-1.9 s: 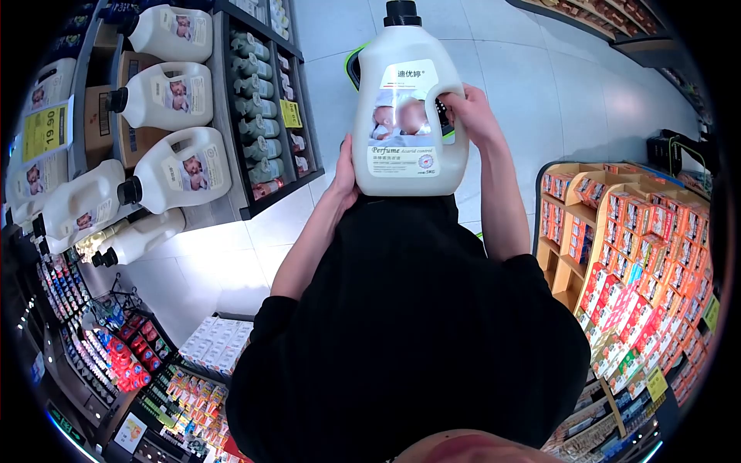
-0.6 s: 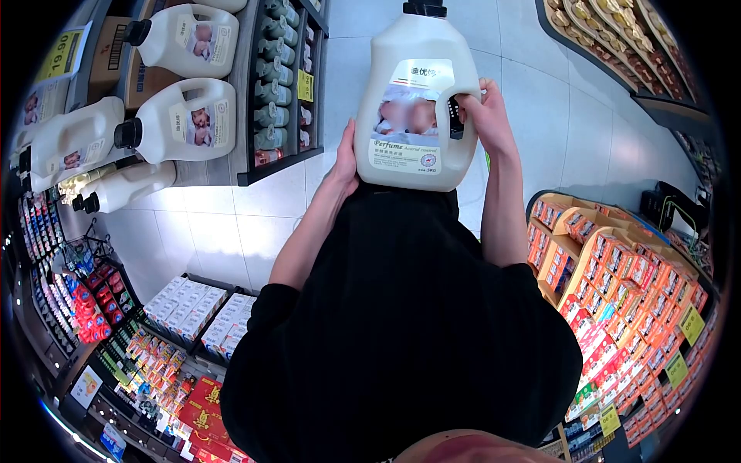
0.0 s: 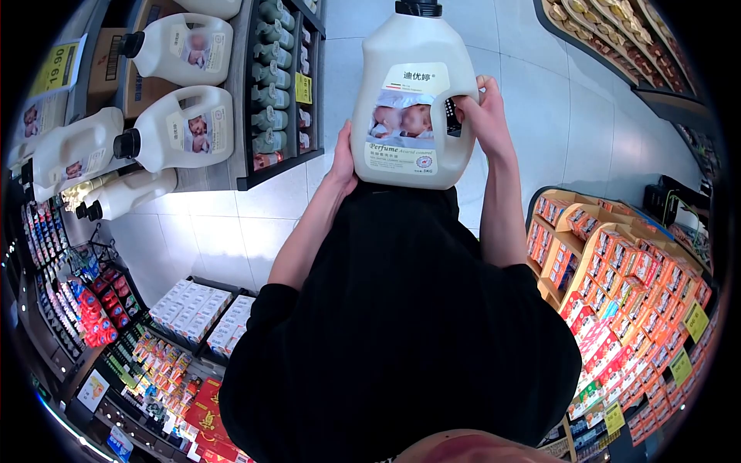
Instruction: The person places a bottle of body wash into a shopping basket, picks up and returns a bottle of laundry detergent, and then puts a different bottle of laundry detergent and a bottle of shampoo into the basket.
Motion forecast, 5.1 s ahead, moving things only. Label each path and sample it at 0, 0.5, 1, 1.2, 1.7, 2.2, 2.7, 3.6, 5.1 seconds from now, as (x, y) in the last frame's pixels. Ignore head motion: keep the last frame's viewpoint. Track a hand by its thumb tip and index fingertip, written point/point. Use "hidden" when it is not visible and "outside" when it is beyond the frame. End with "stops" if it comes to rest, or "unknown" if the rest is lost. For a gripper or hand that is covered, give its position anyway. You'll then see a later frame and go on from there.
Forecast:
large white laundry detergent jug with black cap: (415, 102) (415, 105) (414, 108) (414, 108) (414, 108) (415, 109) (413, 106) (363, 139) (425, 108)
left hand: (350, 121)/(378, 123) (349, 129)/(379, 130) (350, 131)/(379, 132) (351, 133)/(378, 132) (348, 131)/(376, 130) (348, 130)/(376, 129) (347, 128)/(377, 124) (340, 131)/(363, 136) (409, 79)/(420, 94)
right hand: (456, 96)/(473, 91) (455, 98)/(471, 93) (454, 100)/(469, 94) (453, 98)/(469, 95) (456, 103)/(473, 97) (456, 106)/(475, 100) (455, 105)/(474, 97) (366, 215)/(367, 206) (451, 105)/(443, 86)

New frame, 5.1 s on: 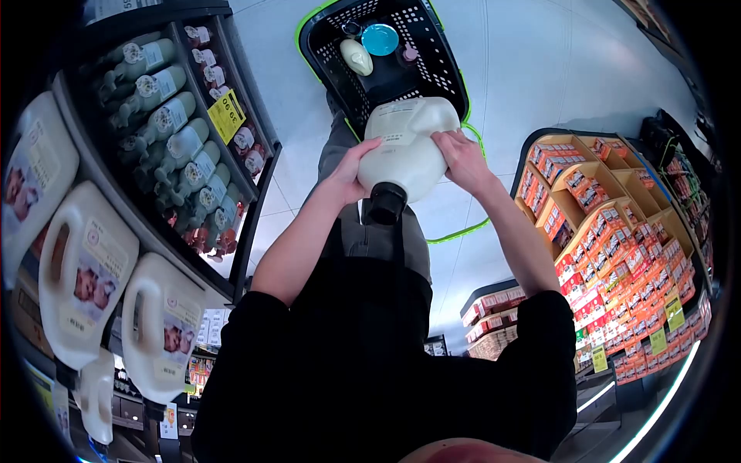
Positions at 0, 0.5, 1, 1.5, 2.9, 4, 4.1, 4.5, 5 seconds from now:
large white laundry detergent jug with black cap: (405, 153) (395, 95) (392, 84) outside stops
black shopping basket with green handle: (386, 67) (386, 67) (386, 67) (386, 67) (397, 186) outside outside hidden hidden
left hand: (378, 140)/(396, 148) (382, 86)/(388, 96) (377, 79)/(374, 91) (392, 130)/(367, 118) (312, 361)/(314, 358) (259, 195)/(257, 190) (242, 190)/(242, 186) (198, 175)/(205, 173) (231, 119)/(243, 124)
right hand: (445, 161)/(434, 137) (427, 96)/(418, 84) (421, 105)/(419, 88) (423, 202)/(435, 183) (429, 304)/(439, 295) (353, 241)/(372, 217) (334, 218)/(349, 192) (263, 60)/(275, 37) unknown

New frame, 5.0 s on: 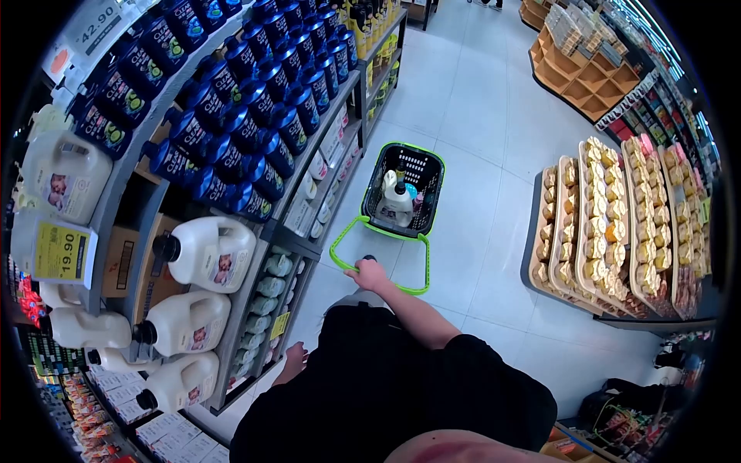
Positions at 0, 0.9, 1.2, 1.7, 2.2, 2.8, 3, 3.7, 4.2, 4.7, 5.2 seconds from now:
black shopping basket with green handle: (403, 192) (424, 120) (431, 104) (435, 82) (438, 68) (446, 60) (447, 57) (435, 51) (425, 48) (414, 38) (398, 29)
left hand: (301, 342)/(301, 347) (329, 245)/(328, 251) (348, 188)/(347, 192) (367, 159)/(368, 166) (372, 101)/(372, 106) (406, 90)/(405, 95) (413, 74)/(411, 78) (420, 58)/(418, 63) (419, 46)/(418, 50) (421, 30)/(419, 33) (423, 21)/(421, 25)
right hand: (346, 273)/(358, 275) (379, 155)/(390, 161) (394, 124)/(403, 131) (420, 99)/(429, 107) (436, 80)/(443, 86) (470, 74)/(474, 79) (485, 73)/(489, 76) (504, 48)/(503, 49) (495, 33)/(494, 33) (480, 19)/(479, 19) (455, 9)/(453, 8)

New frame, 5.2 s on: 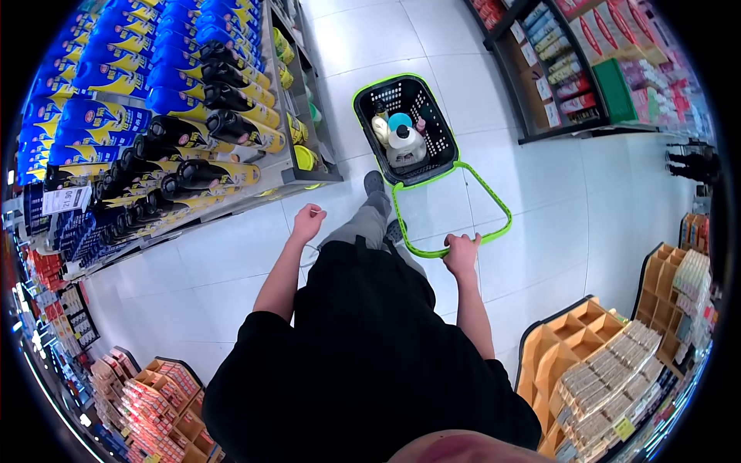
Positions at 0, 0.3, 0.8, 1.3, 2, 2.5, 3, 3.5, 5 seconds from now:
black shopping basket with green handle: (406, 130) (381, 93) (347, 44) (355, 3) outside outside outside outside outside
left hand: (324, 214)/(319, 212) (345, 183)/(339, 180) (341, 127)/(333, 123) (333, 68)/(327, 71) (355, 18)/(344, 21) outside outside outside outside
right hand: (451, 252)/(449, 247) (415, 204)/(420, 200) (358, 133)/(371, 124) (366, 71)/(371, 67) (389, 29)/(392, 26) outside outside outside outside

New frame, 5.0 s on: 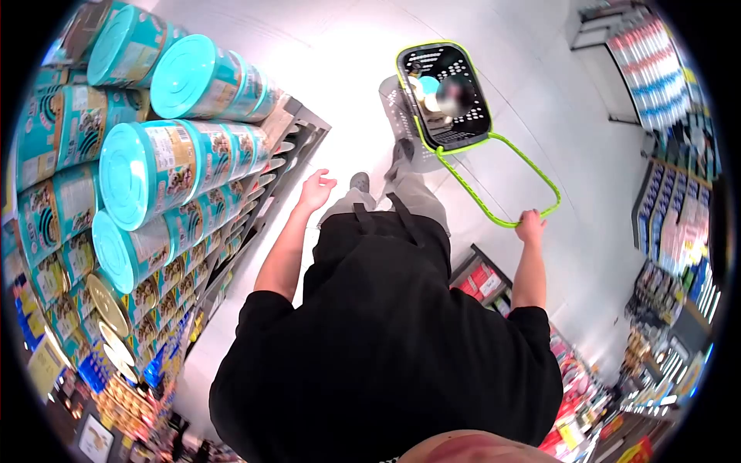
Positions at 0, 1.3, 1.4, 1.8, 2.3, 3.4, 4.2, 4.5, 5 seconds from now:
black shopping basket with green handle: (445, 97) (408, 27) (400, 21) (389, 17) outside outside outside outside outside
left hand: (335, 181)/(327, 171) (348, 178)/(360, 189) (341, 186)/(360, 193) (336, 219)/(337, 214) (349, 201)/(359, 201) (345, 179)/(351, 182) (367, 75)/(370, 75) (354, 11)/(359, 9) outside
right hand: (523, 225)/(522, 222) (548, 96)/(547, 89) (542, 86)/(542, 79) (525, 82)/(525, 78) (491, 91)/(490, 84) (489, 97)/(486, 90) (476, 68)/(477, 59) (441, 35)/(443, 29) outside

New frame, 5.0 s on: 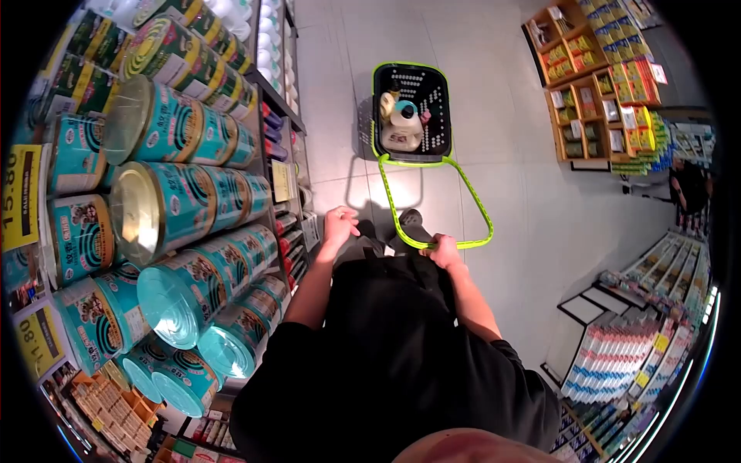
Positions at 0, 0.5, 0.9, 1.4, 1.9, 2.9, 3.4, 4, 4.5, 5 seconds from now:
black shopping basket with green handle: (411, 113) (409, 64) (406, 35) (393, 3) outside outside stops
left hand: (349, 220)/(355, 214) (345, 165)/(341, 161) (338, 85)/(333, 83) (336, 36)/(332, 37) outside/(306, 1) outside outside outside outside outside
right hand: (423, 252)/(433, 244) (440, 170)/(446, 163) (447, 115)/(453, 111) (441, 50)/(446, 49) (427, 3)/(431, 1) outside outside outside outside outside

